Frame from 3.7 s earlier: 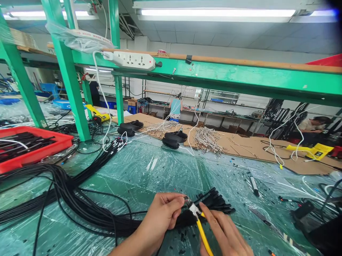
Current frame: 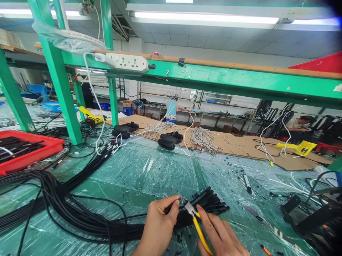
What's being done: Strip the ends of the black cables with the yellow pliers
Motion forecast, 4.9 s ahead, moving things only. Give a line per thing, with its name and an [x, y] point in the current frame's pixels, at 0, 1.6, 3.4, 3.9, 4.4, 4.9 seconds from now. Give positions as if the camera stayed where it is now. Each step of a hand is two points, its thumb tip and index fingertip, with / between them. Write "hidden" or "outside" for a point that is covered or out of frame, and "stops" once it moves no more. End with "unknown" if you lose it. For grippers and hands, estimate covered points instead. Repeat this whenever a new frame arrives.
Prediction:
yellow-handled cutting pliers: [196, 221] [211, 212] hidden [210, 213] [214, 219] [216, 221]
black cable: [175, 203] [178, 202] [182, 205] [185, 203] [190, 212] [199, 228]
left hand: [182, 199]/[187, 203] [184, 198]/[183, 208] [185, 199]/[189, 208] [188, 200]/[191, 202] [194, 210]/[195, 223] [205, 227]/[201, 246]
right hand: [211, 233]/[199, 205] [225, 208]/[204, 206] unknown

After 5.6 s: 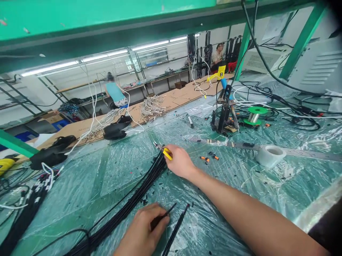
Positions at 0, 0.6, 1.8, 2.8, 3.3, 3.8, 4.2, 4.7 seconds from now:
yellow-handled cutting pliers: [165, 151] [160, 158] [168, 148] [171, 165] [173, 154] [187, 133] [185, 132] [169, 142]
black cable: [163, 215] [144, 198] [170, 218] [172, 224] [179, 218] stops
black cable: hidden hidden hidden hidden hidden [157, 160] [153, 153] [162, 184]
left hand: [170, 215]/[168, 230] [155, 189]/[158, 201] [176, 216]/[174, 226] [158, 193]/[159, 185] [174, 219]/[176, 220] [159, 166]/[160, 166] [152, 158]/[154, 162] [166, 186]/[164, 192]
right hand: [161, 156]/[163, 152] [152, 165]/[152, 165] [162, 152]/[164, 151] [171, 170]/[174, 167] [173, 157]/[175, 153] [176, 131]/[177, 129] [173, 136]/[172, 139] [159, 151]/[163, 156]

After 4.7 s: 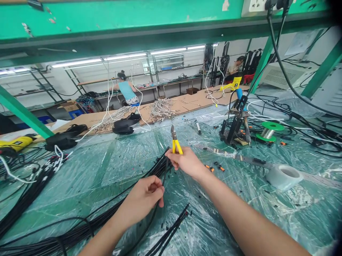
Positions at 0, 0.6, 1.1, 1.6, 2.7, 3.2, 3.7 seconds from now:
yellow-handled cutting pliers: [176, 144] [165, 159] [153, 178] [155, 179] [153, 181] [152, 181] [150, 181]
black cable: [162, 185] [152, 197] [132, 192] [134, 185] [128, 180] [128, 195] [129, 188]
left hand: [167, 187]/[164, 193] [147, 174]/[152, 173] [130, 171]/[140, 168] [134, 172]/[142, 166] [126, 170]/[137, 172] [127, 174]/[131, 176] [127, 171]/[135, 166]
right hand: [165, 151]/[167, 157] [155, 170]/[157, 165] [150, 185]/[148, 170] [153, 184]/[153, 160] [144, 186]/[148, 180] unknown

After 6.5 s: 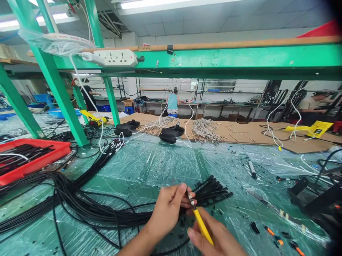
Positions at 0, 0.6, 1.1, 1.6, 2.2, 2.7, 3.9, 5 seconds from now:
yellow-handled cutting pliers: [199, 218] [201, 209] [199, 211] [200, 212] [197, 212] stops
black cable: [189, 201] [194, 232] [189, 233] [189, 235] [185, 231] [192, 240] [191, 235] [194, 236]
left hand: [189, 182]/[196, 194] [189, 182]/[195, 190] [187, 182]/[193, 188] [189, 185]/[194, 189] [185, 187]/[191, 195] [186, 182]/[188, 202] [189, 183]/[191, 196] [187, 182]/[188, 202]
right hand: [192, 226]/[189, 212] [203, 217]/[198, 194] [197, 218]/[193, 198] [198, 218]/[197, 213] [189, 218]/[191, 228] [193, 222]/[194, 220] [201, 215]/[198, 196] [200, 216]/[197, 192]

